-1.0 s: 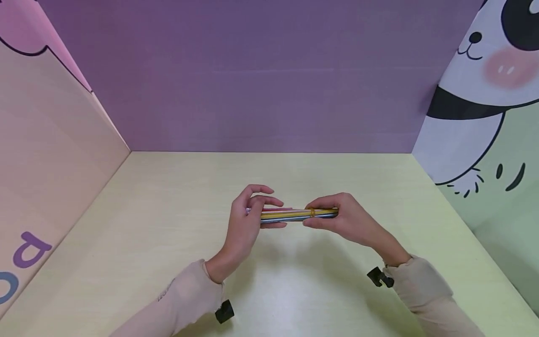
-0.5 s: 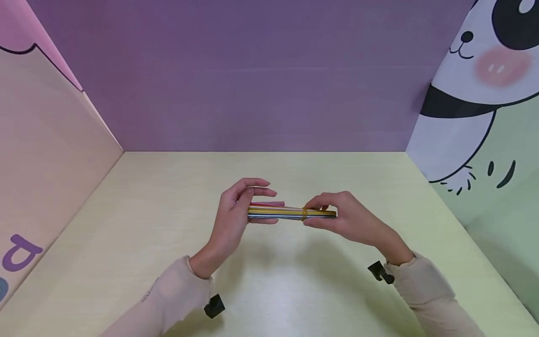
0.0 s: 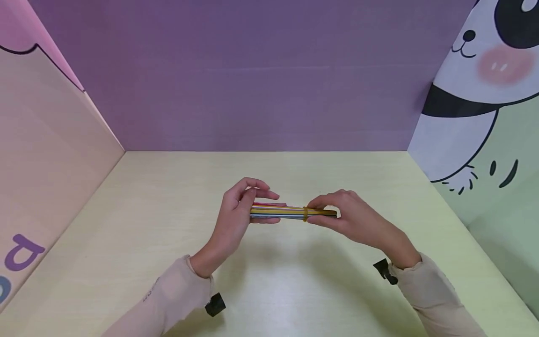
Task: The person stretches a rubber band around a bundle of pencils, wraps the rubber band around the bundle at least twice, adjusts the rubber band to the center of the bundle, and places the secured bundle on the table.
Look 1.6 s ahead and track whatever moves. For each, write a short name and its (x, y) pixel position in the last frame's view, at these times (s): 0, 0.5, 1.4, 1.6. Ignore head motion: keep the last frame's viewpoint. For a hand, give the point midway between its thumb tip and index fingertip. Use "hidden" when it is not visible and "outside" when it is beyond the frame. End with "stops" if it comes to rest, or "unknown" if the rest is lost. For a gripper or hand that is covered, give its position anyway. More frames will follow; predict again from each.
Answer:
bundle of colored pencils: (291, 213) (285, 216) (285, 222) hidden
left hand: (256, 191) (253, 194) (260, 202) unknown
right hand: (297, 219) (288, 221) (282, 227) unknown

